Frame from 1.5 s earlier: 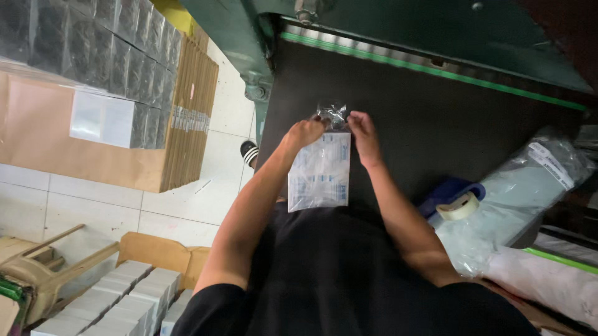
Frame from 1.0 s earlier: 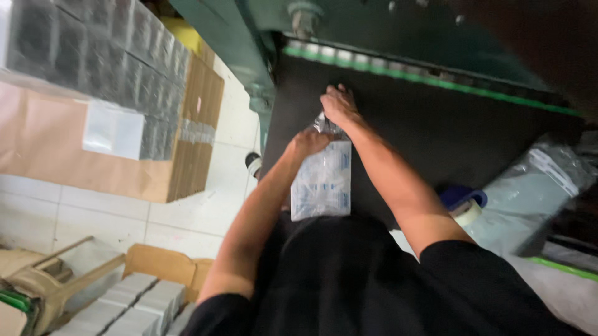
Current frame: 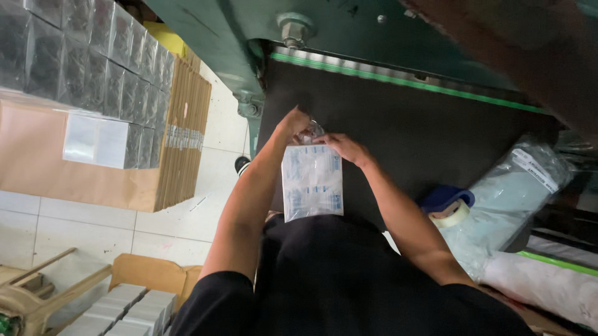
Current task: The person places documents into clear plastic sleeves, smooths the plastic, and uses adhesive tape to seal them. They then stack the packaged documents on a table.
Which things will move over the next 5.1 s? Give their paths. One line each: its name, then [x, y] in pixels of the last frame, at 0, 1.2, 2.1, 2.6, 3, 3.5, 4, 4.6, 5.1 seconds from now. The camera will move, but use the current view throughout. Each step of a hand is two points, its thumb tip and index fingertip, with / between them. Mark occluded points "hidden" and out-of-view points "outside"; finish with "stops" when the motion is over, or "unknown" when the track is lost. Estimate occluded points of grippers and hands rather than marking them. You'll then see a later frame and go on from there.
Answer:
plastic-wrapped pack of printed forms: [312, 181] [307, 183] [307, 177] [302, 176] [300, 177] [308, 177] [309, 179] [309, 178] [309, 166]
left hand: [311, 116]/[306, 116] [302, 155]/[299, 153] [311, 182]/[308, 155] [325, 191]/[315, 162] [322, 190]/[313, 162] [315, 186]/[312, 162] [301, 178]/[305, 164] [325, 226]/[322, 187] [313, 200]/[327, 177]
right hand: [321, 133]/[311, 142] [306, 156]/[305, 143] [361, 187]/[355, 178] [436, 224]/[426, 223] [413, 244]/[423, 241] [375, 221]/[375, 218] [306, 151]/[324, 128] [347, 224]/[358, 215] [343, 218]/[342, 208]

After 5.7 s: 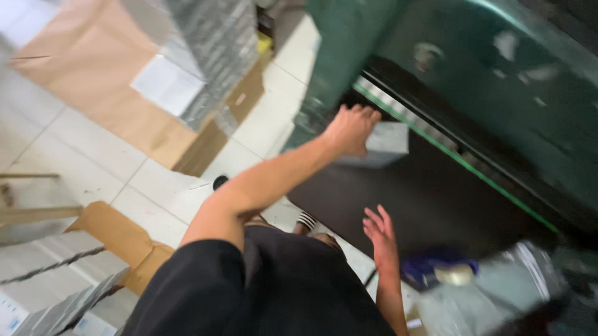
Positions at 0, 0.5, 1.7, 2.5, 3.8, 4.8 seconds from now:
plastic-wrapped pack of printed forms: [376, 143] [204, 153] [168, 74] [157, 79] [157, 79] hidden
left hand: [359, 151]/[375, 114] [185, 143]/[184, 143] [164, 82]/[157, 75] [153, 264]/[153, 276] [216, 261]/[210, 275] [423, 303]/[398, 288]
right hand: [369, 219]/[379, 203] [244, 171]/[246, 165] [179, 91]/[187, 95] [260, 201]/[273, 195] outside [435, 313]/[440, 308]

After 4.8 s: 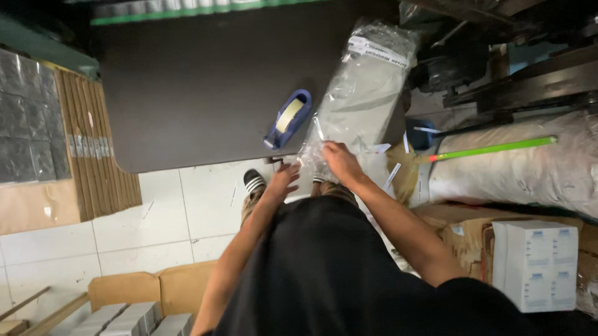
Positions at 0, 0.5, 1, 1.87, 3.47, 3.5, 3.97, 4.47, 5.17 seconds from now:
clear plastic sheet: hidden hidden [365, 100] [361, 97] hidden hidden hidden [463, 171] [176, 120]
left hand: [300, 163]/[290, 166] [310, 165]/[308, 168] [324, 159]/[314, 152] [325, 154]/[313, 137] [341, 150]/[336, 112] [342, 150]/[336, 112] [346, 112]/[338, 88] [348, 148]/[342, 103] [110, 148]/[113, 148]
right hand: [324, 161]/[325, 153] [332, 157]/[335, 158] [373, 128]/[374, 130] [325, 140]/[325, 124] unknown

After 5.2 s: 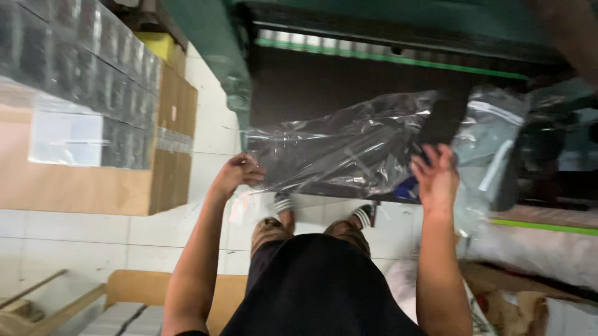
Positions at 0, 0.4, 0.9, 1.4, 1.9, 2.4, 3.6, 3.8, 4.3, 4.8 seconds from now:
clear plastic sheet: [336, 149] [316, 130] [322, 130] [332, 127] [318, 126] [316, 125] [322, 131] [317, 131] [313, 131] [312, 130]
left hand: [258, 160]/[258, 159] [259, 149]/[259, 143] [257, 120]/[251, 118] [322, 171]/[316, 143] [372, 151]/[378, 130] [386, 146]/[383, 115] [384, 184]/[374, 157] [381, 203]/[360, 185] [352, 188]/[350, 184] [351, 194]/[346, 191]
right hand: [448, 151]/[438, 144] [329, 186]/[319, 157] [341, 221]/[338, 216] [368, 207]/[381, 196] [362, 211]/[362, 218] [355, 215]/[352, 219] [359, 211]/[365, 205] [355, 214]/[357, 219] [366, 182]/[369, 176] [360, 176]/[360, 174]

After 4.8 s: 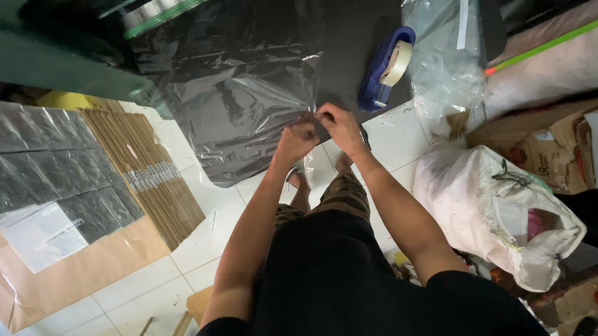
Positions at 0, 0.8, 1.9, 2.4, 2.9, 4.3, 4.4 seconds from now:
clear plastic sheet: [241, 98] [248, 100] [251, 108] [248, 103] [236, 108] [261, 101] [260, 99]
left hand: [320, 138]/[315, 138] [320, 156]/[315, 151] [215, 184]/[199, 187] [212, 201]/[210, 202] [213, 207]/[213, 209] [279, 119]/[256, 90] [279, 117]/[256, 89]
right hand: [316, 116]/[316, 113] [416, 155]/[417, 154] [277, 157]/[271, 154] [202, 172]/[189, 164] [170, 150]/[162, 138] [394, 114]/[389, 121] [394, 115]/[391, 120]

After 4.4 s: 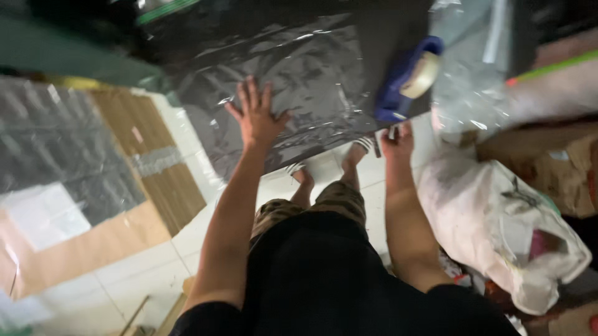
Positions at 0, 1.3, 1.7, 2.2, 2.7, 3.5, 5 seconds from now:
unwrapped stack of blue-printed forms: [269, 323] [269, 323] [269, 323] [269, 323] [276, 321] [280, 313] [282, 300]
left hand: [289, 114]/[267, 83] [305, 292]/[315, 294] [327, 323]/[342, 306] outside [283, 334]/[291, 322] [289, 323]/[289, 320] unknown
right hand: [407, 119]/[403, 124] [290, 212]/[280, 204] [279, 298]/[270, 285] [261, 320]/[257, 313] [257, 309]/[257, 310] [254, 319]/[262, 311] [294, 312]/[282, 280]

